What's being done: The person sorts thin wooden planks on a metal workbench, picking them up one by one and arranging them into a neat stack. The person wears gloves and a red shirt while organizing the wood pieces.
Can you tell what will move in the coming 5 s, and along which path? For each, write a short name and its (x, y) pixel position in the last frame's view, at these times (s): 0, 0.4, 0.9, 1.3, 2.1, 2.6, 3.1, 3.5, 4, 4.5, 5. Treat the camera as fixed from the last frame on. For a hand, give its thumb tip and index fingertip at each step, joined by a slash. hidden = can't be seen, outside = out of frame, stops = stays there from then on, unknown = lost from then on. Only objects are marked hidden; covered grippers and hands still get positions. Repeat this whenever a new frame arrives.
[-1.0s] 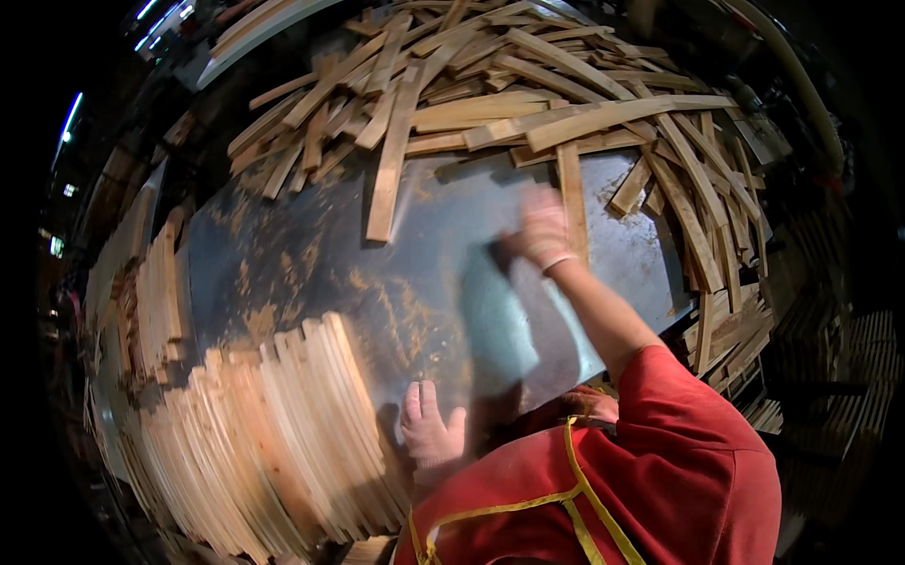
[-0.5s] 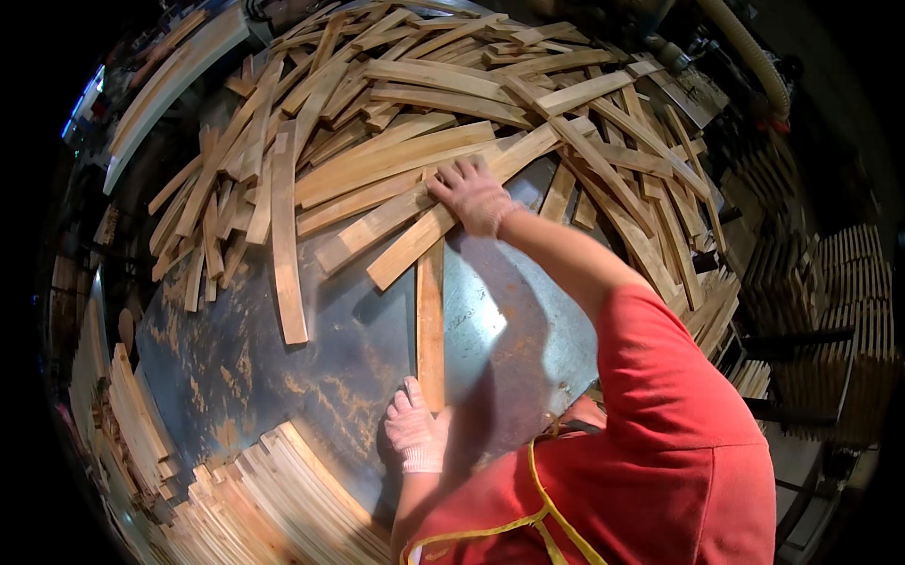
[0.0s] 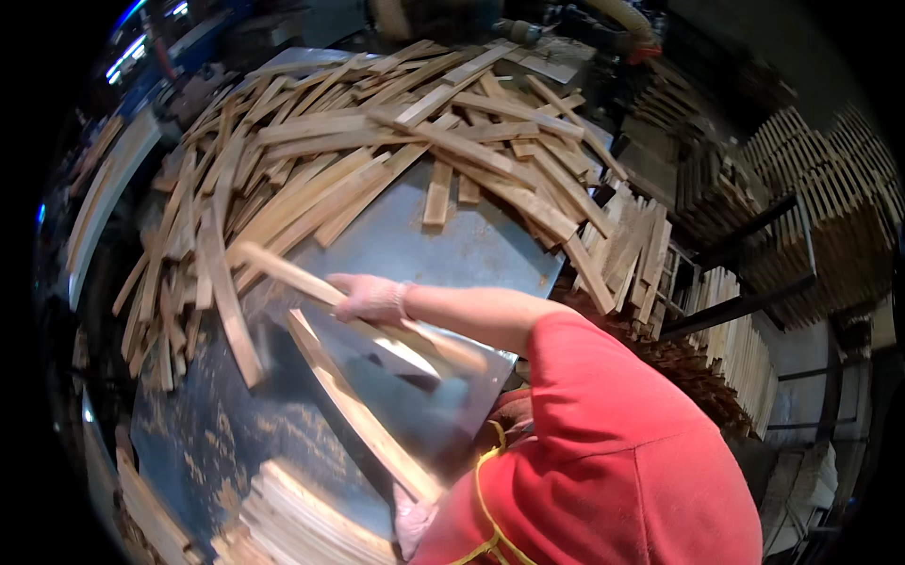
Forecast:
thin wooden plank: (359, 410) (353, 481) (330, 514) (315, 511) hidden hidden hidden hidden hidden hidden hidden
pair of wooden planks: (362, 314) (372, 468) (341, 501) (341, 507) (341, 507) (341, 507) hidden hidden hidden hidden hidden
long pale wooden plank: (225, 299) (225, 299) (225, 299) (225, 299) (239, 297) (361, 465) (335, 501) (335, 501) hidden hidden hidden
tan wooden plank: hidden (367, 193) (367, 193) (361, 191) (468, 259) (388, 418) (345, 489) (341, 494) (341, 494) hidden hidden
brown wooden plank: hidden hidden hidden hidden hidden hidden (468, 177) (431, 263) (397, 374) (372, 481) (378, 491)
pale wooden plank: hidden hidden hidden hidden hidden hidden (434, 100) (434, 100) (391, 152) (380, 468) (379, 507)
left hand: (432, 491)/(397, 458) (446, 530)/(415, 522) (410, 533)/(364, 536) (398, 524)/(358, 522) (294, 372)/(258, 372) (474, 504)/(444, 489) (448, 518)/(401, 517) (448, 410)/(403, 396) (438, 417)/(399, 411) (392, 490)/(389, 496) outside/(446, 564)
right hand: (337, 319)/(323, 287) (369, 479)/(366, 462) (334, 482)/(313, 454) (324, 238)/(295, 229) (471, 271)/(464, 271) (391, 433)/(396, 419) (375, 307)/(380, 284) (465, 328)/(450, 282) (387, 175)/(373, 166) (331, 432)/(349, 428) (391, 488)/(373, 475)

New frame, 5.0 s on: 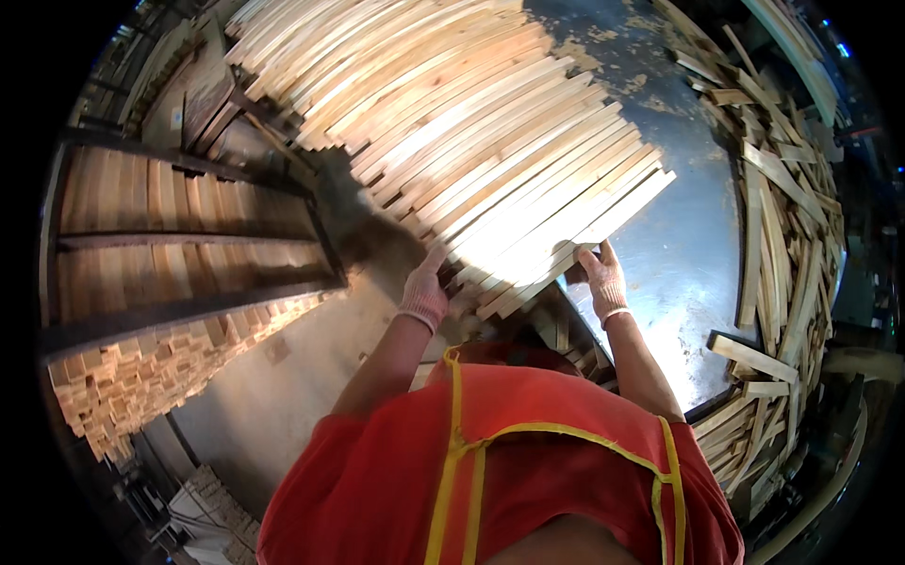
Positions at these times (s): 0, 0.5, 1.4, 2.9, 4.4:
curved wooden plank: hidden (583, 163) (359, 73) stops
bundle of wooden planks: (530, 191) (530, 191) (530, 191) (769, 149) (521, 185)
left hand: (440, 248)/(445, 250) (510, 204)/(517, 168) (395, 214)/(388, 216) (685, 130)/(677, 89) (421, 224)/(435, 227)
right hand: (582, 252)/(589, 236) (584, 177)/(590, 154) (571, 247)/(585, 232) (745, 212)/(759, 204) (681, 305)/(709, 289)

